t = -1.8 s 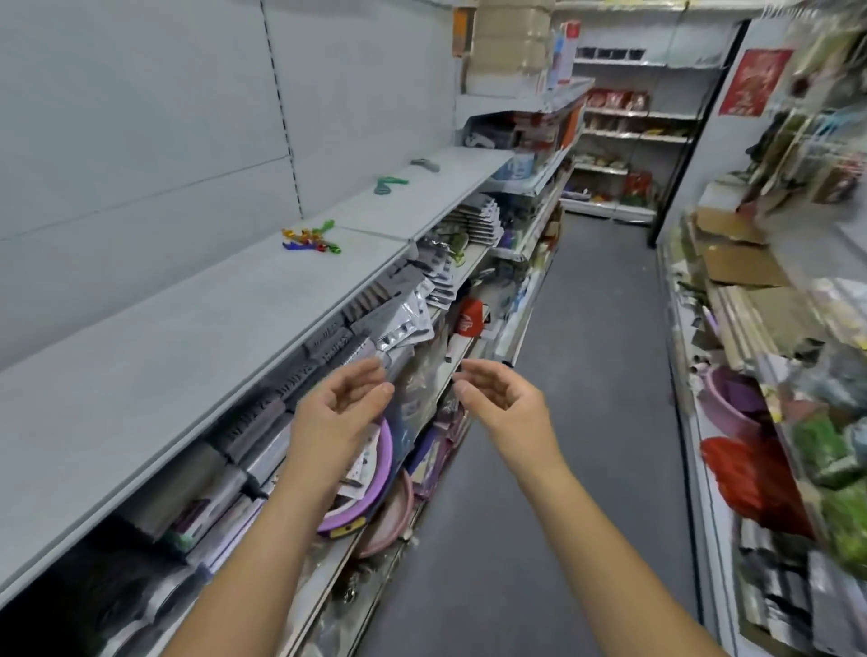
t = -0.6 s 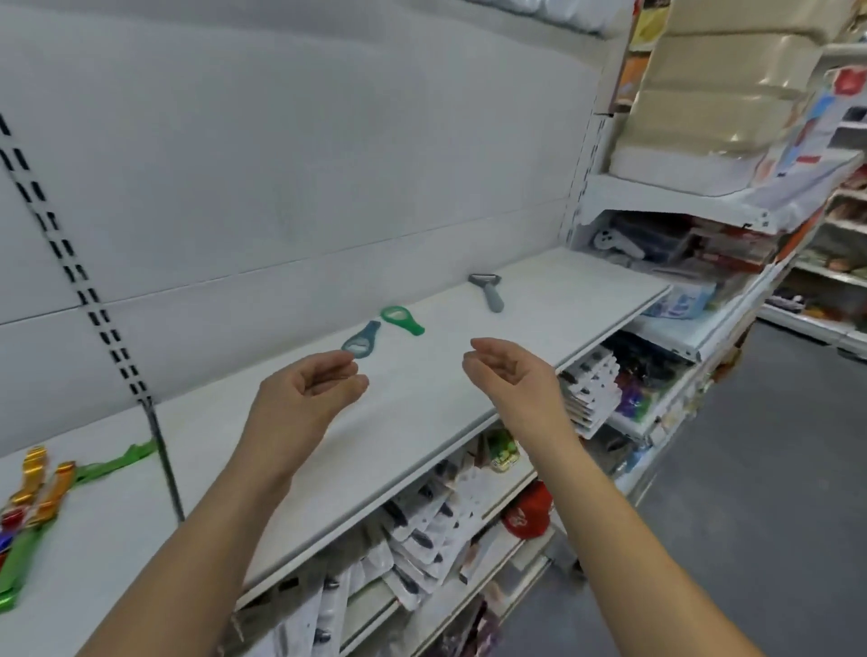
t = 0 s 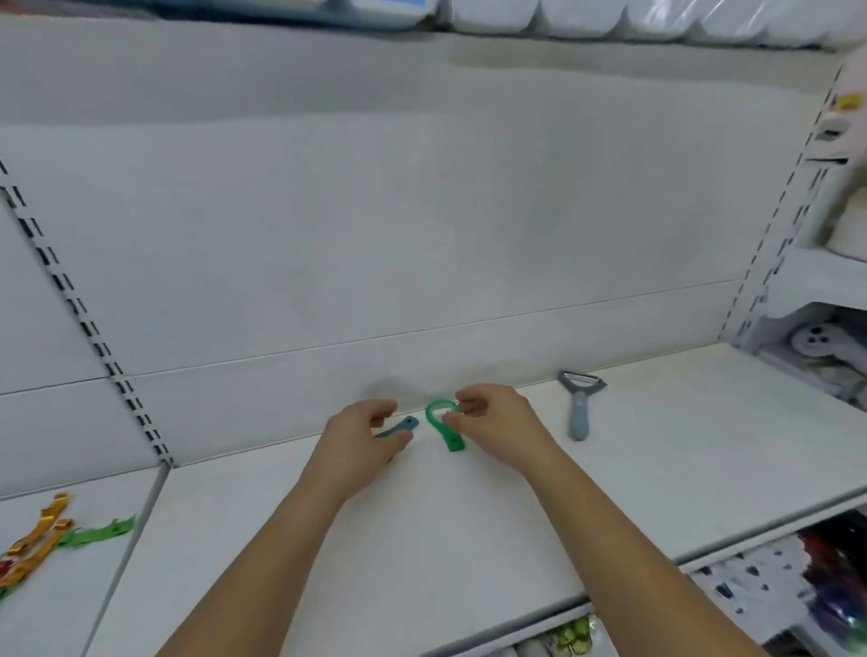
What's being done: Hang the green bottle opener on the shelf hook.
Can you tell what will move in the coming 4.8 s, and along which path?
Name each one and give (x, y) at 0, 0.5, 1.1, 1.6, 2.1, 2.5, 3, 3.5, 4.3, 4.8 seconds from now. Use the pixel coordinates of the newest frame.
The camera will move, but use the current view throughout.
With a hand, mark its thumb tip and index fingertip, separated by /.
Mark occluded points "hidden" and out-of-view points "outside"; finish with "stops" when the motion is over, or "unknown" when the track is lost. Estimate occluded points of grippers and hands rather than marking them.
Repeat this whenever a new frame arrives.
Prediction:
green plastic bottle opener: (444, 424) (436, 434) (286, 496) outside hidden hidden hidden hidden hidden hidden
blue plastic bottle opener: (397, 428) (372, 468) (204, 569) outside hidden hidden hidden hidden hidden hidden
left hand: (409, 429)/(394, 401) (390, 463)/(387, 426) (187, 570)/(169, 578) unknown
right hand: (443, 418)/(455, 400) (455, 449)/(450, 417) (307, 533)/(316, 529) outside unknown

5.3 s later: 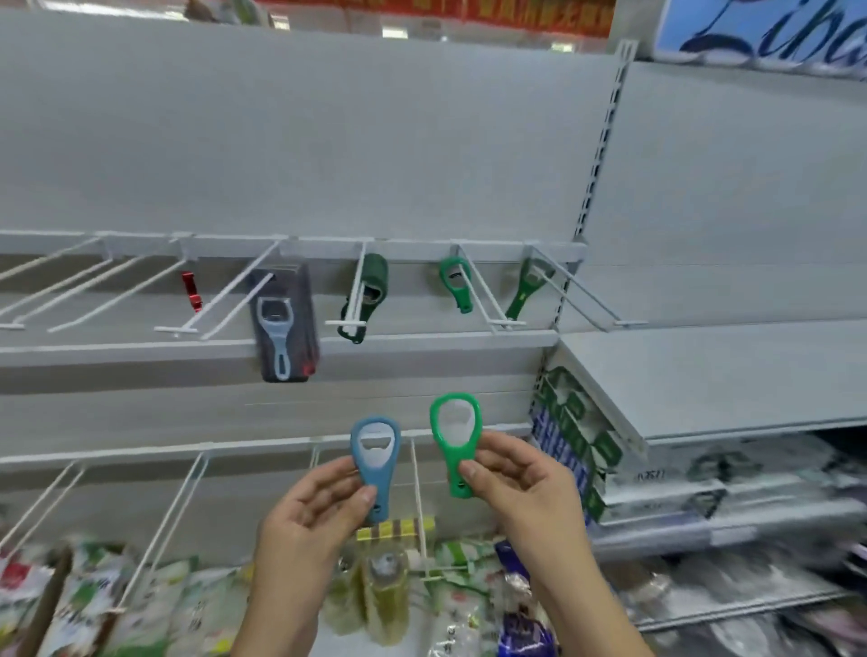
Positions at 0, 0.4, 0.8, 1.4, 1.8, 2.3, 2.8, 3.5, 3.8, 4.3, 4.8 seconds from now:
green plastic bottle opener: (457, 439) (483, 395) (484, 366) (468, 316) (455, 287) stops
blue plastic bottle opener: (375, 462) (413, 440) (402, 419) (400, 416) (394, 414) (424, 421) (452, 410) (479, 387) (480, 361) (464, 316) (454, 286)
left hand: (372, 501)/(359, 464) (417, 473)/(403, 441) (410, 448)/(394, 419) (401, 447)/(386, 416) (393, 443)/(379, 413) (423, 448)/(412, 418) (454, 436)/(444, 410) (488, 411)/(476, 385) (489, 384)/(477, 360) (471, 341)/(463, 331) (460, 308)/(464, 302)
right hand: (462, 469)/(471, 435) (498, 424)/(503, 395) (497, 389)/(501, 368) (479, 334)/(484, 323) (458, 303)/(464, 301) (454, 385)/(440, 394) (484, 438)/(475, 430) (512, 474)/(512, 458) (506, 472)/(505, 456) (506, 448)/(505, 432) (523, 444)/(524, 429)

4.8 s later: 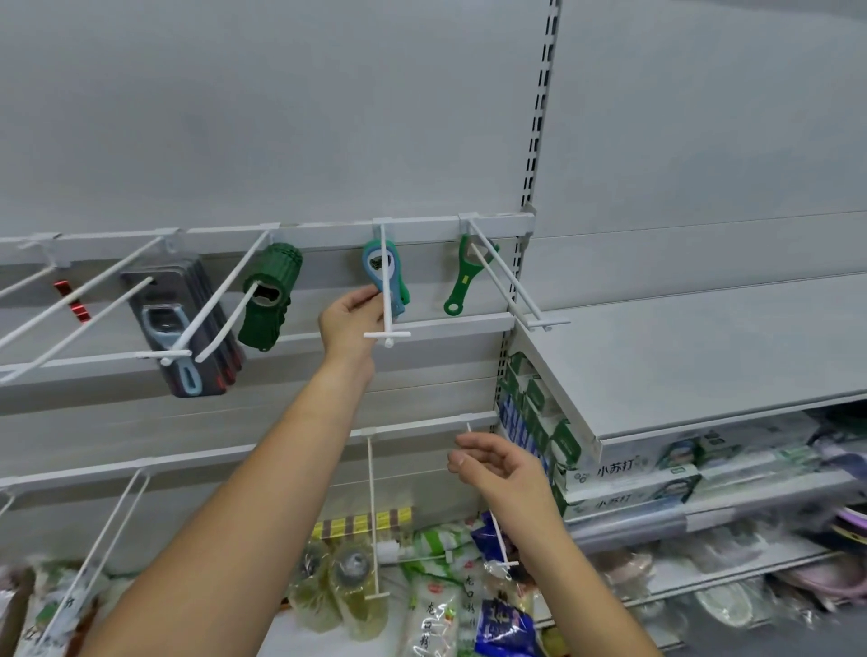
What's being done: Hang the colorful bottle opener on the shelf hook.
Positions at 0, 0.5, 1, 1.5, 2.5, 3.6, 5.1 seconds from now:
left hand: (384, 302)/(387, 295) (430, 401)/(430, 389) (762, 576)/(759, 547) outside outside outside outside
right hand: (455, 459)/(458, 440) (494, 473)/(499, 449) (846, 597)/(850, 569) outside outside outside outside

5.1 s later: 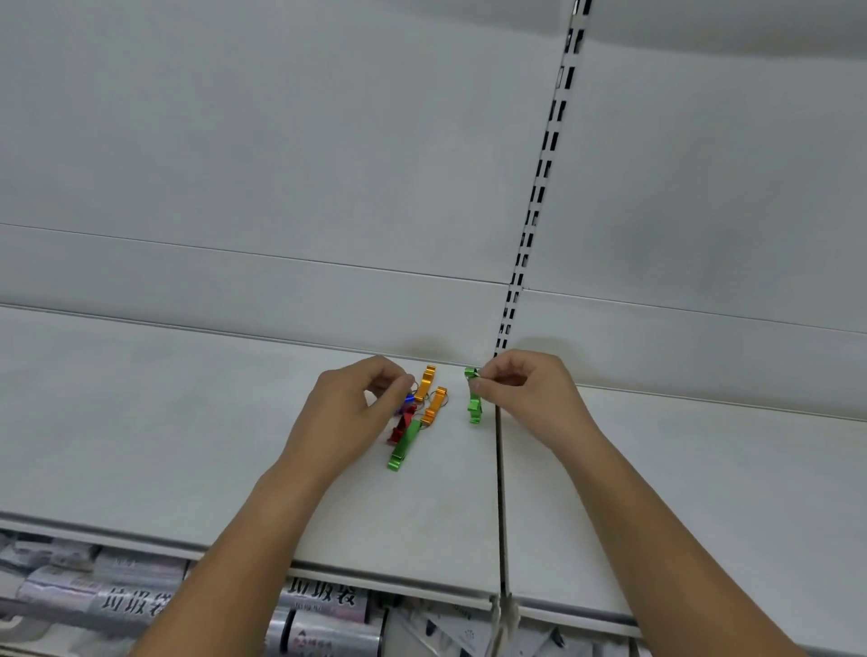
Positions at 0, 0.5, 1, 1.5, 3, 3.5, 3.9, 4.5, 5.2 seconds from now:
green metal keychain bottle opener: (474, 397) (472, 391) (452, 369) (435, 371) hidden hidden outside outside outside
blue metal keychain bottle opener: (408, 402) (384, 411) (379, 410) (370, 420) hidden hidden hidden outside outside
left hand: (404, 378)/(410, 387) (392, 362)/(394, 381) (385, 368)/(401, 367) (379, 384)/(374, 368) unknown
right hand: (470, 382)/(479, 383) (477, 363)/(479, 371) (461, 367)/(462, 348) (446, 356)/(448, 346) unknown

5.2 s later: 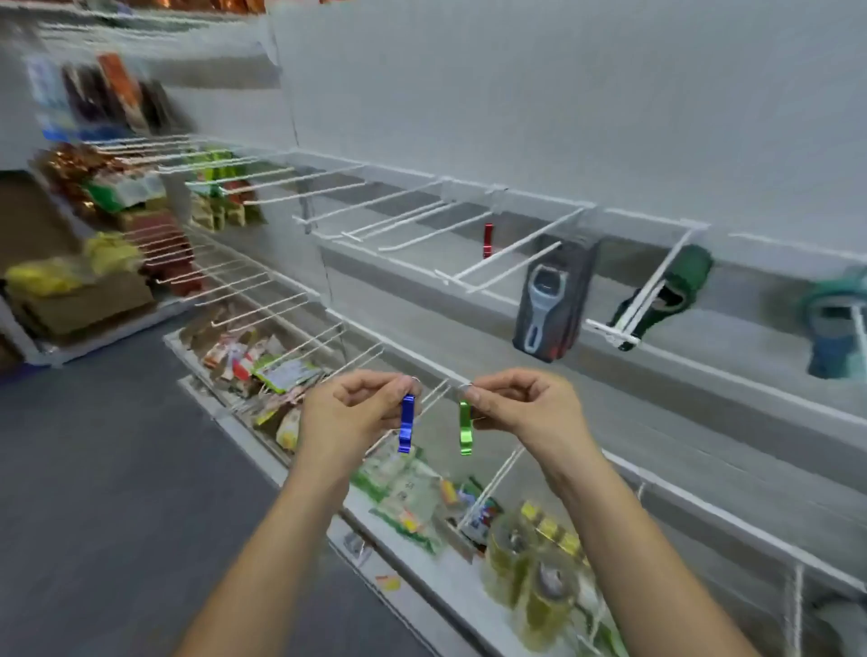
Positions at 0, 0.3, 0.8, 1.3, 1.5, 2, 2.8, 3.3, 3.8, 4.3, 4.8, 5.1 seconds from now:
green metal keychain bottle opener: (466, 427) (485, 405) (388, 379) (332, 300) (331, 275) (335, 279) (349, 270) (333, 273) (334, 274) (350, 274) (346, 275) (363, 278)
blue metal keychain bottle opener: (406, 423) (446, 389) (372, 364) (340, 350) (329, 337) (322, 335) (330, 330) (332, 336) stops
left hand: (403, 384)/(409, 383) (448, 354)/(452, 354) (379, 332)/(386, 331) (349, 315)/(357, 317) (340, 305)/(346, 306) (334, 305)/(341, 305) (343, 303)/(349, 303) (344, 307)/(350, 308) stops
right hand: (465, 398)/(470, 394) (494, 383)/(505, 384) (413, 361)/(424, 363) (364, 275)/(368, 279) (366, 255)/(363, 255) (372, 256)/(372, 259) (386, 258)/(384, 255) (370, 252)/(372, 254) (372, 256)/(371, 259) (400, 261)/(372, 251) (395, 256)/(369, 250) (404, 262)/(393, 257)

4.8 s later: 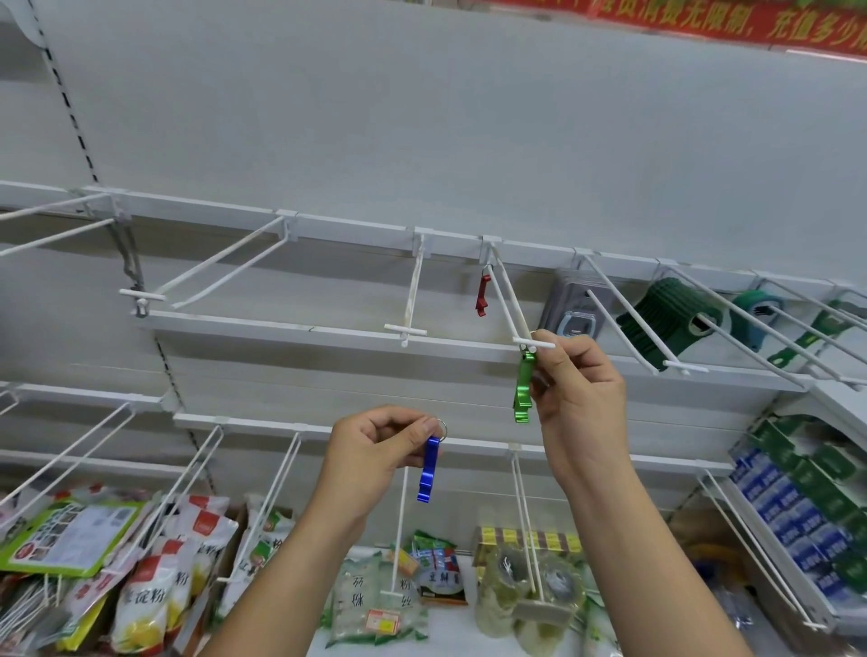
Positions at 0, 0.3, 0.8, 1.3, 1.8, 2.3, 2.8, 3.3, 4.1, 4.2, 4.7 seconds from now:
green metal keychain bottle opener: (524, 387) (503, 381) (487, 332) (491, 317) (485, 305) (482, 295) stops
blue metal keychain bottle opener: (428, 470) (425, 474) (415, 447) (410, 433) (408, 422) (405, 421) (429, 426) (464, 462) (509, 403) (513, 394) (509, 387)
left hand: (427, 423)/(434, 421) (424, 427)/(432, 425) (415, 402)/(421, 401) (409, 393)/(416, 390) (407, 382)/(413, 379) (404, 384)/(410, 380) (428, 390)/(433, 388) (469, 424)/(469, 420) (451, 459)/(446, 438) (453, 463)/(447, 441) (446, 467)/(442, 447)
right hand: (536, 344)/(540, 348) (522, 345)/(523, 345) (508, 322)/(505, 312) (504, 292)/(502, 289) (496, 284)/(497, 281) (491, 268)/(494, 270) (478, 352)/(474, 351) (481, 434)/(477, 429) (533, 361)/(527, 356) (535, 351)/(534, 347) (535, 350)/(527, 345)

